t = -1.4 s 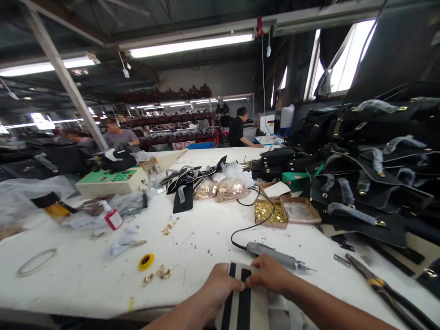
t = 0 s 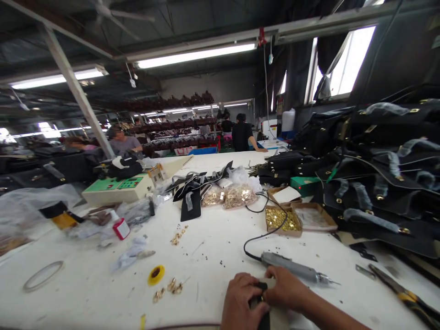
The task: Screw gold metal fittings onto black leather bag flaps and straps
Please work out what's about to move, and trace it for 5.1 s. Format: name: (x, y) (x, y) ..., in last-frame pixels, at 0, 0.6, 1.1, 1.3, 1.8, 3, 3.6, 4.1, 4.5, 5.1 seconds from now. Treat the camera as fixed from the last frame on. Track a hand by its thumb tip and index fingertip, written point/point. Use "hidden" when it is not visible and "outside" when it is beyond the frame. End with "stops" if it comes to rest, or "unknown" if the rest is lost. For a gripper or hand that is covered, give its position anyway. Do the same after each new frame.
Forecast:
black leather bag flap with beige striped lining: (265, 316) outside outside outside outside outside outside outside outside outside
gray corded electric screwdriver: (292, 269) (292, 269) (292, 269) (289, 268) (289, 251) (280, 253) (279, 255) (279, 253) (272, 249) (294, 267)
left hand: (265, 311)/(268, 297) (269, 309)/(270, 298) (273, 306)/(270, 294) (273, 305)/(270, 294) (274, 304)/(270, 294) (274, 302)/(269, 293) (274, 301)/(270, 292) (274, 301)/(270, 293) (274, 303)/(268, 291) (275, 307)/(263, 276)
right hand: (270, 299)/(267, 287) (271, 296)/(270, 282) (273, 290)/(274, 277) (286, 277)/(286, 268) (288, 256)/(287, 255) (258, 262)/(267, 273) (256, 269)/(264, 275) (256, 264)/(267, 275) (252, 265)/(263, 276) (290, 273)/(290, 259)

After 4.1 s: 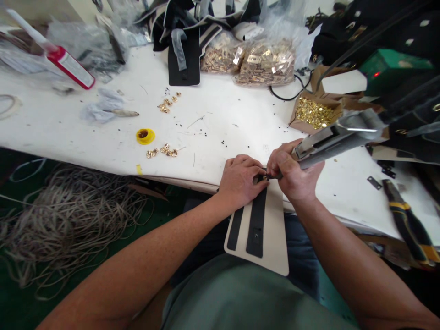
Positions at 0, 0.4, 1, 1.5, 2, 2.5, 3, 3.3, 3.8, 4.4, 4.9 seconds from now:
black leather bag flap with beige striped lining: (257, 225) (255, 221) (273, 222) (263, 234) (245, 264) (174, 231) (156, 236) (156, 238) (154, 248) (210, 230) (242, 245)
gray corded electric screwdriver: (324, 147) (311, 139) (301, 163) (304, 169) stops
gold metal fitting: hidden hidden hidden hidden hidden hidden (167, 156) (171, 155) (173, 153) (224, 225) (258, 239)
left hand: (268, 182)/(267, 176) (267, 183)/(265, 174) (269, 186)/(265, 162) (241, 217)/(228, 202) (226, 256)/(201, 228) (177, 230)/(177, 204) (143, 231)/(158, 213) (143, 232)/(158, 215) (138, 243)/(152, 217) (211, 249)/(212, 219) (248, 267)/(247, 232)
right hand: (277, 151)/(282, 165) (272, 150)/(277, 164) (296, 166)/(301, 155) (319, 258)/(301, 235) (258, 258)/(244, 243) (160, 199)/(161, 194) (171, 160)/(172, 153) (170, 155)/(177, 156) (172, 156)/(176, 158) (226, 231)/(222, 229) (261, 246)/(253, 245)

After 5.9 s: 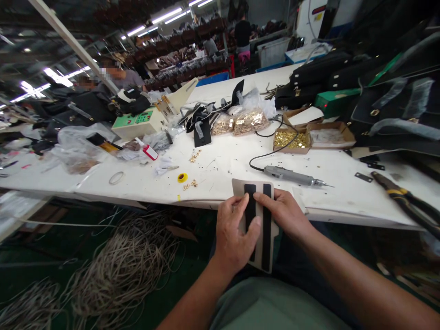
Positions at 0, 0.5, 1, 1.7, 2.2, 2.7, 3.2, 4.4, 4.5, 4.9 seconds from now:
black leather bag flap with beige striped lining: (257, 225) (269, 217) (274, 215) (272, 205) (263, 203) (260, 206) (258, 201) stops
left hand: (255, 217)/(249, 196) (262, 189)/(250, 174) (259, 183)/(256, 172) (259, 186)/(261, 176) (260, 186)/(263, 180) (264, 187)/(264, 183) stops
right hand: (254, 195)/(254, 203) (265, 185)/(263, 189) (262, 180)/(264, 184) (267, 184)/(271, 188) (266, 184)/(269, 188) (266, 183)/(268, 187) (266, 182)/(268, 185) (355, 174)/(353, 173) stops

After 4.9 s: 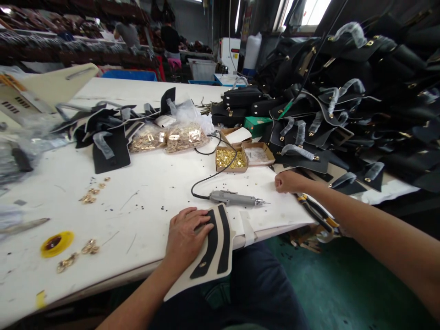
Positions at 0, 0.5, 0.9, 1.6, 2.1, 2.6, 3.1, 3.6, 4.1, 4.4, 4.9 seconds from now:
black leather bag flap with beige striped lining: (208, 247) (207, 248) (208, 247) (210, 246) (216, 244) (217, 246) (219, 251) (221, 254) (221, 261) (223, 257) (221, 251)
right hand: (281, 191)/(279, 191) (258, 184)/(257, 185) (257, 184)/(257, 185) (258, 184)/(257, 186) (258, 185)/(261, 187) (258, 182)/(259, 183) (212, 221)/(213, 226) stops

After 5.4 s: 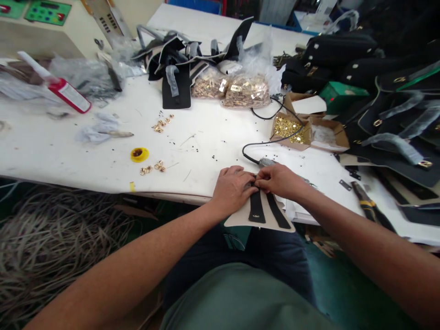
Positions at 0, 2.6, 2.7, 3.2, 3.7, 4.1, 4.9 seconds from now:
gray corded electric screwdriver: (283, 171) hidden (306, 156) (312, 155) (313, 157) (315, 158) (286, 153)

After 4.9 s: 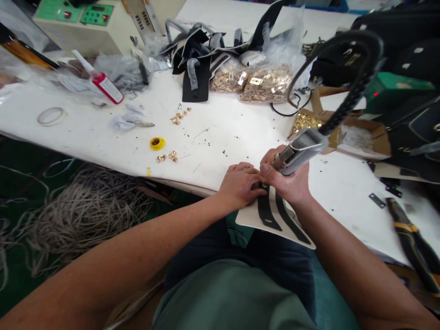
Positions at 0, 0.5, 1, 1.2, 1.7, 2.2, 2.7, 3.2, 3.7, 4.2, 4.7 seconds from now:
black leather bag flap with beige striped lining: (272, 213) (276, 211) (275, 210) (275, 210) (276, 211) (273, 203) (281, 216) (272, 247) (283, 234) (270, 229) (273, 229)
gray corded electric screwdriver: (297, 154) (302, 158) (317, 168) (316, 166) (309, 168) hidden (308, 176) (325, 188) stops
left hand: (267, 191)/(264, 182) (267, 192)/(266, 181) (268, 192)/(265, 183) (268, 192)/(265, 184) (269, 191)/(267, 181) (266, 193)/(264, 180) (266, 189)/(275, 166) (272, 197)/(274, 173) (291, 267)/(278, 212) (262, 227)/(268, 214) (270, 234)/(276, 222)
right hand: (258, 168)/(270, 170) (264, 164)/(273, 169) (276, 164)/(284, 173) (273, 164)/(281, 171) (267, 167)/(278, 174) (385, 133)/(351, 153) (297, 175)/(302, 162) (286, 206)/(283, 187) (282, 241)/(281, 225) (282, 236)/(287, 225) (286, 230)/(282, 224)

